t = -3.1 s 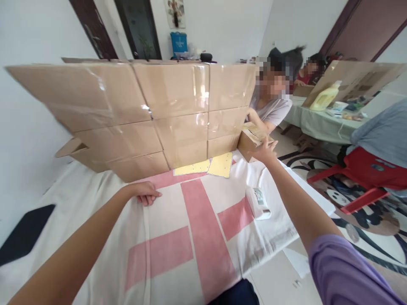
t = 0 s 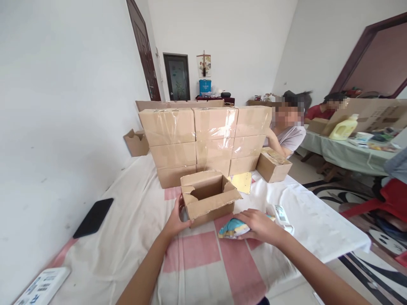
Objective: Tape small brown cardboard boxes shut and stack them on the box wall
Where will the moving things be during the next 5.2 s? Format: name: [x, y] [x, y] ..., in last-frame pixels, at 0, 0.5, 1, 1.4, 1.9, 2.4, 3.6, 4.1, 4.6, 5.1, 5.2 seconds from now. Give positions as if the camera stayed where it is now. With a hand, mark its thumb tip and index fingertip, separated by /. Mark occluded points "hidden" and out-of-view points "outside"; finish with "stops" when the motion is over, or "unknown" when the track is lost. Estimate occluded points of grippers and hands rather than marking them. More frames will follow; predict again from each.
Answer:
small brown cardboard box with worn flaps: [209, 197] [214, 207] [215, 205] [217, 204] [213, 203] [216, 203] [202, 201] stops
colorful printed packet: [234, 229] [203, 184] [203, 206] [216, 202] hidden hidden hidden hidden hidden hidden hidden
left hand: [194, 219]/[181, 192] [198, 227]/[185, 193] [199, 233]/[187, 193] [200, 229]/[185, 191] [197, 199]/[201, 181] [208, 210]/[205, 205] [282, 233]/[276, 204] stops
right hand: [235, 238]/[231, 221] [206, 185]/[207, 180] [208, 210]/[206, 207] [249, 195]/[241, 185] [244, 201]/[238, 189] [249, 201]/[244, 197] [294, 225]/[295, 228] [289, 228]/[294, 232] [285, 229]/[293, 239] [282, 224]/[293, 239] [281, 226]/[292, 241]

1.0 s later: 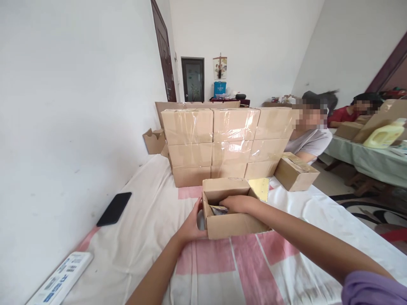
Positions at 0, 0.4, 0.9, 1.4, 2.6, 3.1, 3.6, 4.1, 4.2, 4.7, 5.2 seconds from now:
small brown cardboard box with worn flaps: [232, 210] [234, 209] [229, 208] [231, 209] [218, 204] stops
colorful printed packet: [218, 209] [233, 207] hidden hidden hidden hidden hidden hidden hidden hidden hidden
left hand: [214, 238]/[202, 194] [216, 234]/[200, 193] [214, 201]/[217, 183] [225, 215]/[222, 209] [308, 251]/[300, 216] stops
right hand: [224, 214]/[221, 211] [271, 203]/[261, 192] [264, 209]/[257, 195] [271, 210]/[264, 204] [324, 244]/[326, 248] [319, 246]/[326, 252] [313, 247]/[323, 260] [309, 241]/[324, 260] [308, 242]/[323, 262] [320, 252]/[330, 268] [331, 255]/[314, 241]

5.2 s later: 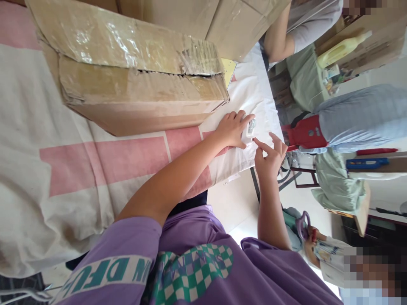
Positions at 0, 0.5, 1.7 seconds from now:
left hand: [241, 145]/[253, 118] [242, 146]/[253, 117] [247, 141]/[257, 140]
right hand: [261, 149]/[254, 139] [256, 146]/[248, 148] [255, 161]/[253, 163]

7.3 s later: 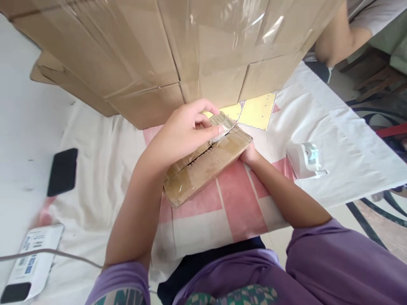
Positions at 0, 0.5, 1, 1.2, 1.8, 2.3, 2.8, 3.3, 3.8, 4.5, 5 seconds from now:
left hand: [223, 129]/[221, 119] [233, 141]/[227, 118] [235, 133]/[229, 109] [234, 132]/[229, 108] [234, 136]/[229, 108] [236, 136]/[231, 108] [233, 142]/[237, 110] [235, 129]/[232, 117] [235, 126]/[232, 130] [224, 126]/[221, 112] [223, 126]/[220, 120]

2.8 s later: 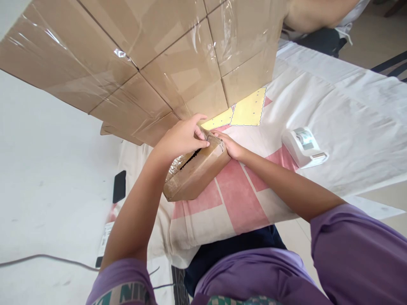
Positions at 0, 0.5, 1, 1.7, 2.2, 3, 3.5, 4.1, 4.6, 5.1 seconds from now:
small brown cardboard box with worn flaps: [196, 167] [195, 166] [195, 166] [196, 166] [195, 165] [183, 167] [168, 184] [247, 119] [320, 55] [274, 62]
left hand: [208, 146]/[209, 120] [206, 136]/[205, 127] [202, 134]/[203, 137] [201, 135]/[198, 125] [200, 135]/[202, 130] [175, 145]/[173, 146] unknown
right hand: [213, 132]/[204, 136] [212, 132]/[204, 136] [212, 132]/[204, 135] [211, 133]/[204, 136] [212, 133]/[204, 137] [215, 135]/[206, 135] [212, 200]/[210, 134] [266, 160]/[318, 104] [313, 84]/[385, 44] [261, 95]/[273, 101]

